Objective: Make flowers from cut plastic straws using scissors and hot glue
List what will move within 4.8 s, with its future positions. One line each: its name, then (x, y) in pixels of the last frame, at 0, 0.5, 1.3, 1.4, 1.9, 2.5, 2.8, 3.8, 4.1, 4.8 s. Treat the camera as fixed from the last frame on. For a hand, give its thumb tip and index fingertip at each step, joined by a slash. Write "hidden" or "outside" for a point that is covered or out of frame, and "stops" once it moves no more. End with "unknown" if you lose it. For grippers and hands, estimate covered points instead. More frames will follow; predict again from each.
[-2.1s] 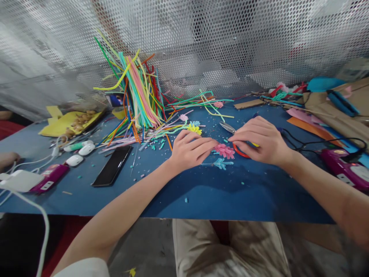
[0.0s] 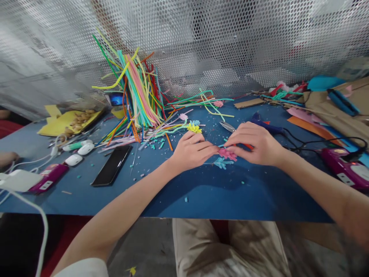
pink pipe-cleaner flower on wire: (227, 154) (228, 161) (227, 158) (227, 154) (221, 135) (222, 133) (223, 134) (223, 131) (221, 131) (218, 130)
left hand: (215, 152)/(218, 149) (217, 158)/(219, 154) (217, 156)/(220, 153) (217, 154)/(218, 150) (209, 141)/(209, 138) (210, 143)/(211, 140) (211, 143)/(212, 141) (214, 142)/(214, 142) (214, 141)/(215, 150) (214, 141)/(216, 153)
right hand: (231, 150)/(227, 148) (230, 158)/(224, 157) (229, 153)/(224, 154) (230, 148)/(224, 148) (233, 141)/(236, 140) (231, 140)/(231, 138) (229, 141)/(229, 139) (227, 141)/(225, 139) (227, 141)/(222, 138) (225, 144)/(219, 138)

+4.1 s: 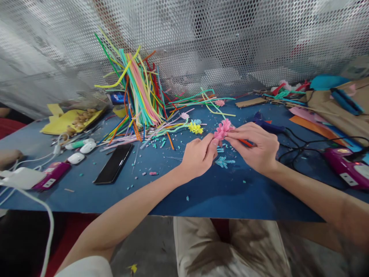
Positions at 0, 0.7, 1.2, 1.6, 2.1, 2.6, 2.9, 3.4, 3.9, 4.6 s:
pink pipe-cleaner flower on wire: (224, 130) (221, 129) (228, 132) (224, 137) (224, 152) (223, 163) (222, 165) (225, 165) (227, 165) (239, 180)
left hand: (217, 140)/(217, 149) (216, 140)/(218, 151) (219, 144)/(227, 130) (224, 146)/(225, 139) (220, 151)/(224, 143) (213, 157)/(221, 155) (215, 162)/(218, 159) (218, 163)/(221, 162) (219, 164)/(222, 162) (222, 174)/(228, 176)
right hand: (229, 140)/(225, 137) (227, 143)/(221, 137) (231, 140)/(232, 136) (229, 144)/(229, 142) (232, 151)/(229, 150) (232, 159)/(227, 157) (229, 161)/(225, 161) (229, 159)/(228, 162) (230, 159)/(229, 160) (241, 149)/(237, 153)

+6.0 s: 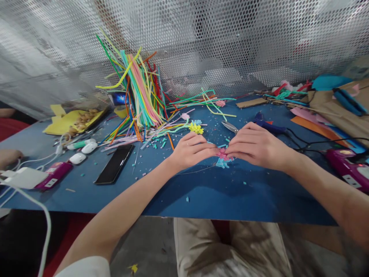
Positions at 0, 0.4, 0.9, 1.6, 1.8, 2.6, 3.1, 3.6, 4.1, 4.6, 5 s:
pink pipe-cleaner flower on wire: (223, 155) (222, 155) (221, 149) (221, 139) (217, 133) (216, 131) (217, 132) (217, 131) (219, 136) (221, 146) (223, 144)
left hand: (213, 154)/(219, 153) (214, 155)/(219, 153) (213, 151)/(217, 150) (214, 144)/(212, 141) (212, 140)/(209, 137) (210, 138)/(207, 136) (211, 139)/(208, 137) (211, 139)/(208, 137) (215, 142)/(211, 140) (217, 148)/(217, 143) (217, 146)/(215, 141)
right hand: (232, 155)/(227, 154) (232, 158)/(226, 155) (228, 149)/(226, 147) (230, 141)/(228, 139) (229, 142)/(228, 138) (226, 147)/(219, 134) (224, 151)/(217, 135) (225, 150)/(216, 134) (228, 145)/(220, 137) (229, 148)/(226, 147) (232, 146)/(230, 143)

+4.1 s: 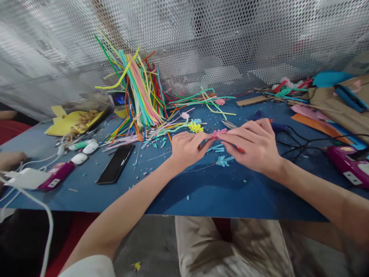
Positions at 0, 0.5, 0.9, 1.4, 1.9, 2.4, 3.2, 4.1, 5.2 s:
pink pipe-cleaner flower on wire: (219, 135) (221, 145) (223, 143) (222, 145) (224, 147) (217, 144) (211, 126) (216, 128) (209, 129)
blue pipe-cleaner flower on wire: (223, 161) (223, 161) (223, 161) (223, 161) (223, 161) (223, 161) (223, 161) (223, 161) (224, 145)
left hand: (214, 141)/(211, 138) (217, 146)/(217, 142) (217, 144)/(214, 140) (218, 147)/(216, 143) (219, 148)/(216, 142) (208, 135)/(210, 134) (204, 130)/(202, 130) (206, 132)/(206, 130) (203, 140)/(204, 143)
right hand: (228, 144)/(219, 136) (229, 146)/(226, 146) (231, 144)/(230, 142) (230, 147)/(231, 146) (232, 143)/(230, 145) (233, 141)/(230, 136) (234, 132)/(232, 129) (231, 135)/(232, 136) (234, 140)/(233, 140)

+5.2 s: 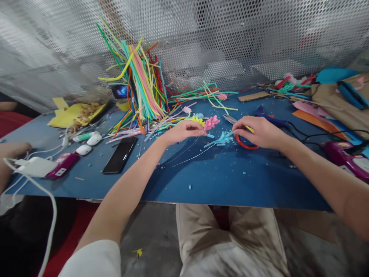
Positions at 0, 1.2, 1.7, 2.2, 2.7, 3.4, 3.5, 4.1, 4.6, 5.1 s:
pink pipe-cleaner flower on wire: (211, 122) (191, 121) (201, 135) stops
blue pipe-cleaner flower on wire: (225, 138) (233, 125) (254, 110) (253, 115) (256, 121) (256, 129) stops
yellow, blue and pink flower bouquet with green stem: (194, 117) (194, 117) (194, 117) (194, 117) (174, 86) (173, 91) (183, 95) (189, 99) (197, 101) (200, 104)
left hand: (204, 133)/(205, 136) (189, 131)/(187, 134) (193, 144)/(192, 145) (183, 123)/(184, 120) (174, 99)/(176, 101) (182, 103)/(186, 103) (189, 109)/(193, 109) (191, 113)/(193, 112) (192, 113)/(194, 111) (195, 116)/(194, 121)
right hand: (235, 134)/(234, 133) (245, 119)/(242, 119) (265, 100)/(263, 106) (266, 102)/(261, 105) (268, 109)/(265, 113) (265, 117)/(262, 120) (265, 117)/(263, 119) (264, 118)/(262, 120) stops

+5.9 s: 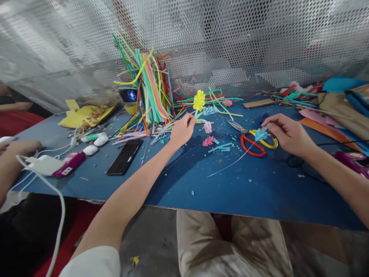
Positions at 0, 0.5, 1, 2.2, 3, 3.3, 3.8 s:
blue pipe-cleaner flower on wire: (261, 135) (258, 134) (258, 133) (248, 131) (228, 118) (230, 115) (218, 113)
yellow, blue and pink flower bouquet with green stem: (202, 111) (189, 111) (189, 115) stops
left hand: (194, 119)/(194, 123) (183, 119)/(182, 111) (199, 149)/(194, 148) (224, 144)/(223, 147) (216, 127)/(220, 134) (222, 134)/(228, 136) (218, 131)/(220, 130)
right hand: (268, 126)/(263, 127) (268, 126)/(263, 124) (267, 126)/(265, 123) (261, 126)/(261, 127) (236, 154)/(228, 144) (232, 157)/(226, 151) (234, 145)/(232, 144)

